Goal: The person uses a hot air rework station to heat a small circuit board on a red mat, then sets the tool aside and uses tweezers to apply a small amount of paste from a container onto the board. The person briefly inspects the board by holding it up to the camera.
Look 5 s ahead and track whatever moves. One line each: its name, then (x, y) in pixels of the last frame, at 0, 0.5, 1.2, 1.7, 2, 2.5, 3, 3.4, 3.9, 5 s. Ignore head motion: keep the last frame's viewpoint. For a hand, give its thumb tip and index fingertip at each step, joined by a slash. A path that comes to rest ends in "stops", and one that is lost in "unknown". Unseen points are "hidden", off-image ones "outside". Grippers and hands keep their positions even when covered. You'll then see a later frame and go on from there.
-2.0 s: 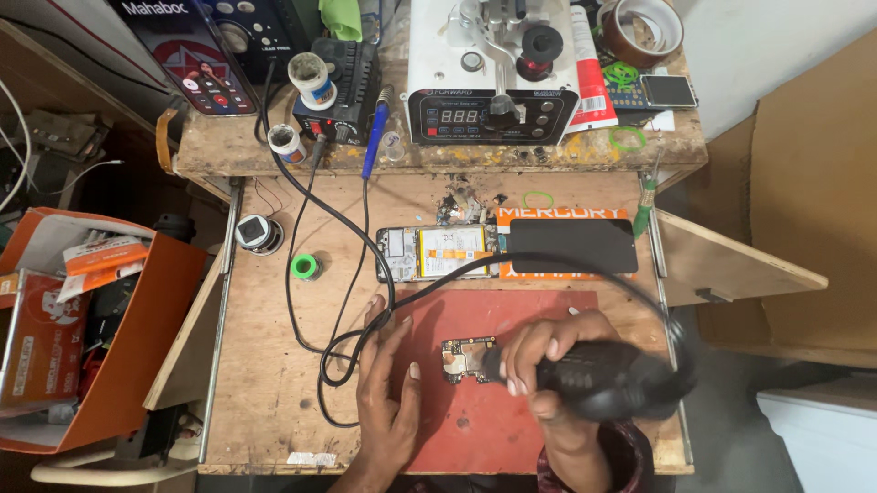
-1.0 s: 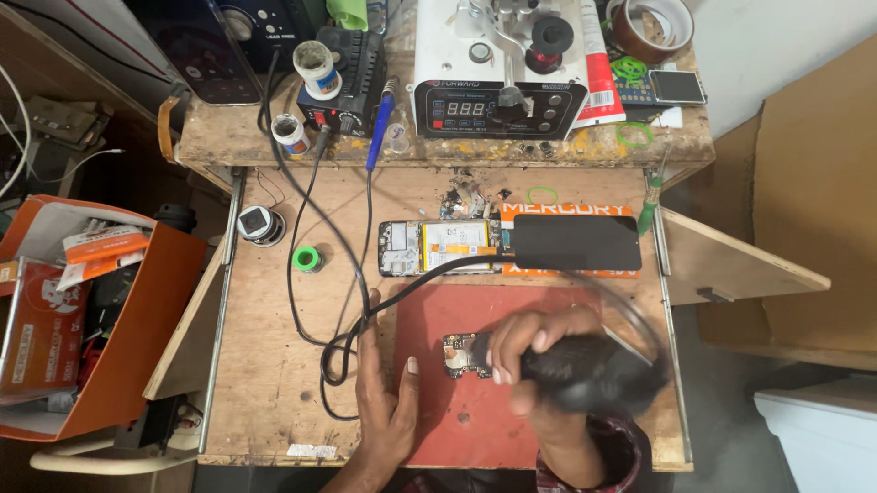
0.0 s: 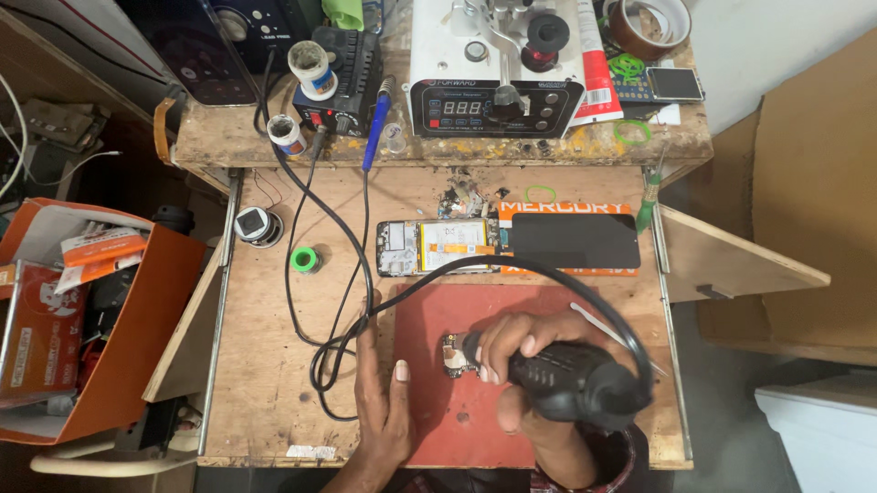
black hot air gun handpiece: (559, 377) (564, 373) (601, 357) (603, 355) (585, 360) (590, 366) (588, 364) (584, 368) (578, 366) (605, 365)
left hand: (398, 362)/(368, 317) (398, 361)/(370, 310) (402, 364)/(374, 320) (410, 361)/(418, 328) (406, 362)/(392, 315) (408, 362)/(386, 319) (406, 362)/(387, 318) (407, 361)/(384, 316) (407, 363)/(387, 318) (408, 362)/(394, 316)
right hand: (508, 423)/(527, 343) (525, 427)/(536, 345) (574, 390)/(584, 325) (574, 385)/(583, 329) (518, 349)/(562, 332) (529, 345)/(567, 333) (535, 354)/(565, 337) (525, 355)/(559, 337) (525, 352)/(559, 336) (556, 351)/(591, 329)

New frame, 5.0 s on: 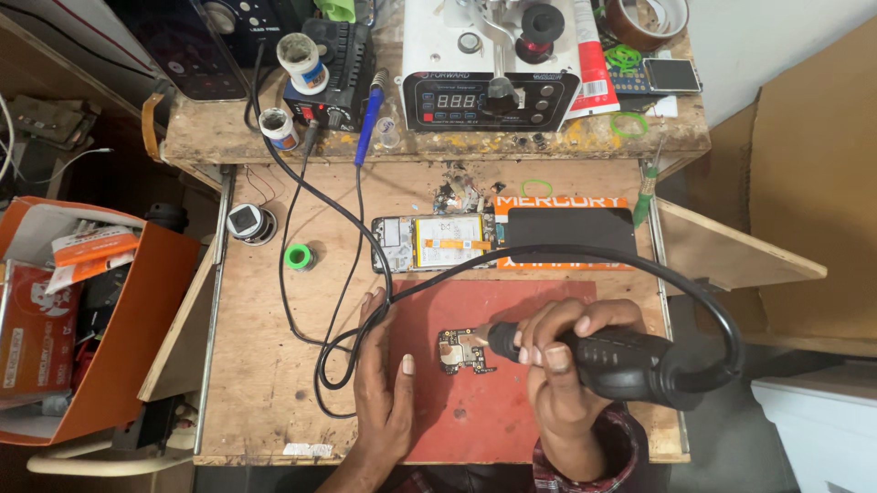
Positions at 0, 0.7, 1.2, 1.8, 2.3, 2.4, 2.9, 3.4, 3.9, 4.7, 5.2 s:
black hot air gun handpiece: (600, 360) (611, 361) (600, 356) (600, 354) (599, 357) (595, 360) (557, 362) (559, 360) (590, 352) (602, 349) (598, 352)
right hand: (551, 346)/(585, 324) (555, 338)/(594, 322) (549, 344)/(581, 322) (540, 341)/(574, 327) (534, 347)/(566, 333) (532, 349)/(568, 335) (500, 353)/(531, 338) (496, 360)/(538, 329) (525, 345)/(571, 317) (543, 340)/(583, 316) (536, 337)/(580, 316)

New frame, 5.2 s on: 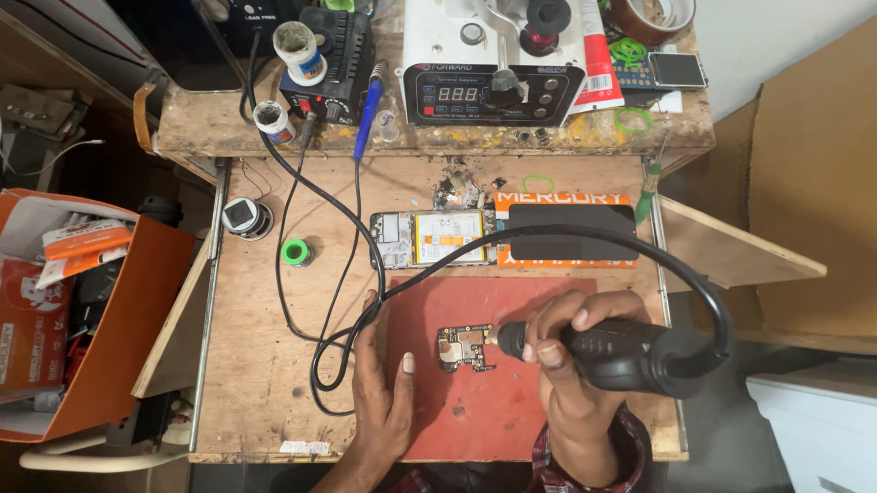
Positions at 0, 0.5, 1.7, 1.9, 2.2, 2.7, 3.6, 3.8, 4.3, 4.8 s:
black hot air gun handpiece: (603, 353) (577, 358) (656, 376) (680, 391) (668, 384) (617, 376) (548, 377) (563, 376) stops
small phone circuit board: (466, 348) (466, 348) (453, 337) (450, 359) (452, 358) (448, 347) stops
left hand: (403, 357)/(382, 311) (405, 355)/(386, 309) (443, 354)/(419, 324) (441, 368)/(426, 349) (448, 380)/(431, 339) (413, 370)/(394, 317) (394, 365)/(367, 306) (397, 369)/(373, 307) stops
right hand: (540, 337)/(585, 316) (524, 363)/(556, 336) (592, 354)/(632, 343) (603, 366)/(644, 354) (592, 363)/(635, 350) (553, 369)/(591, 342) (493, 375)/(525, 345) (505, 362)/(544, 336) (496, 373)/(533, 343) (492, 351)/(529, 344)

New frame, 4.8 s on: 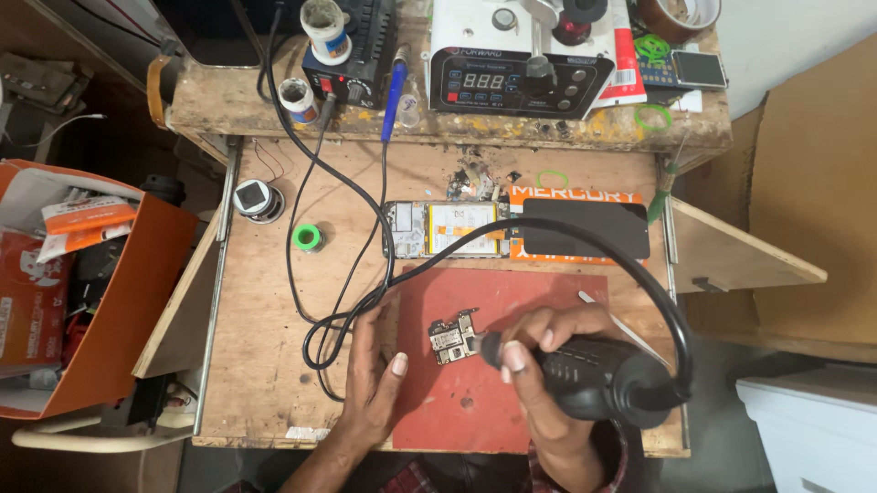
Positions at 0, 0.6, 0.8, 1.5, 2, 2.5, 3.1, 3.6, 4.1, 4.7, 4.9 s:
black hot air gun handpiece: (581, 374) (597, 362) (605, 356) (606, 363) (604, 363) (566, 413) (546, 438) (561, 403) (598, 377) (590, 363) (575, 372)
small phone circuit board: (455, 338) (455, 338) (455, 338) (455, 338) (455, 338) (455, 338) (454, 343) (457, 343) (457, 341) (476, 331) (476, 331)
left hand: (402, 355)/(384, 297) (411, 361)/(384, 295) (415, 361)/(392, 297) (420, 358)/(393, 293) (415, 354)/(378, 287) (408, 354)/(376, 292) (412, 355)/(424, 331) (411, 354)/(422, 332) (410, 359)/(423, 348) (415, 357)/(425, 326) (415, 358)/(419, 317)
right hand: (509, 345)/(549, 339) (525, 343)/(565, 335) (540, 328)/(581, 322) (538, 339)/(578, 331) (534, 340)/(573, 330) (495, 427)/(533, 397) (518, 470)/(501, 443) (480, 385)/(522, 363) (526, 370)/(573, 340) (516, 361)/(568, 329) (492, 352)/(554, 327)

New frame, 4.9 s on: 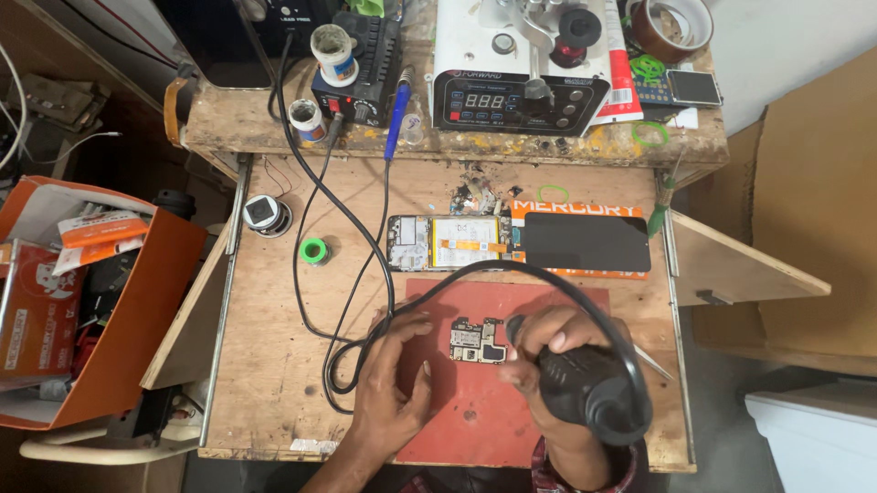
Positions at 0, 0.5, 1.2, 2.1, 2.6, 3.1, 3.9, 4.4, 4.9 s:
black hot air gun handpiece: (575, 379) (556, 391) (566, 364) (587, 369) (598, 369) (634, 367) (613, 374) (587, 355) (562, 345)
left hand: (420, 367)/(423, 327) (420, 368)/(408, 307) (420, 367)/(408, 306) (422, 368)/(416, 307) (427, 372)/(421, 309) (437, 376)/(433, 317) stops
right hand: (494, 360)/(554, 335) (480, 403)/(538, 354) (516, 381)/(550, 331) (534, 377)/(568, 337) (535, 367)/(581, 337) (565, 354)/(614, 329) (538, 364)/(588, 341) (530, 355)/(581, 324) (506, 357)/(556, 304)

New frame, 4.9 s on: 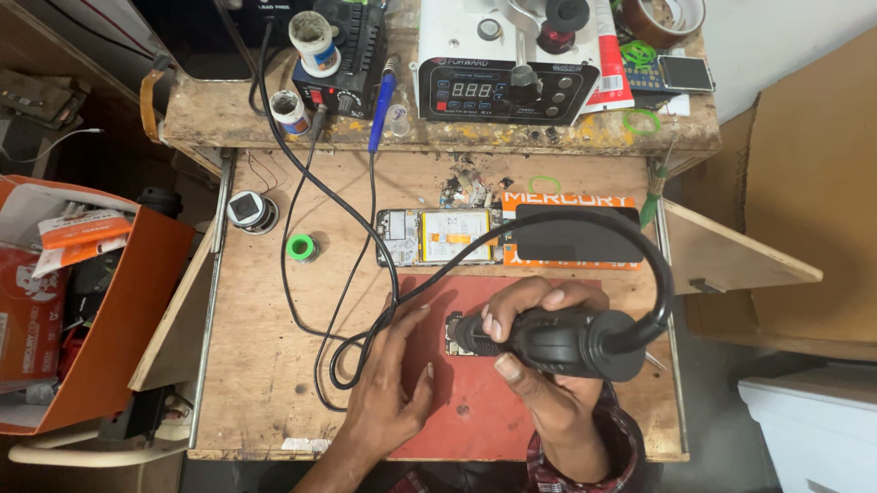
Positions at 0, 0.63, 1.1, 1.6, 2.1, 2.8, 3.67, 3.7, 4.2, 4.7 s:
black hot air gun handpiece: (554, 340) (572, 339) (570, 353) (571, 351) (575, 338) (559, 335) (581, 329) (579, 329) (586, 324) (538, 388)
left hand: (426, 369)/(419, 308) (426, 369)/(419, 308) (426, 367)/(416, 306) (427, 369)/(416, 306) (426, 366)/(417, 305) (426, 368)/(417, 304) (426, 369)/(418, 306) (427, 369)/(419, 306) (426, 369)/(418, 307) (413, 377)/(401, 314)
right hand: (497, 353)/(548, 298) (519, 358)/(564, 305) (523, 375)/(561, 311) (516, 370)/(564, 310) (525, 357)/(570, 299) (527, 365)/(558, 293) (539, 352)/(574, 287) (541, 351)/(576, 287) (543, 347)/(576, 281) (548, 459)/(530, 335)

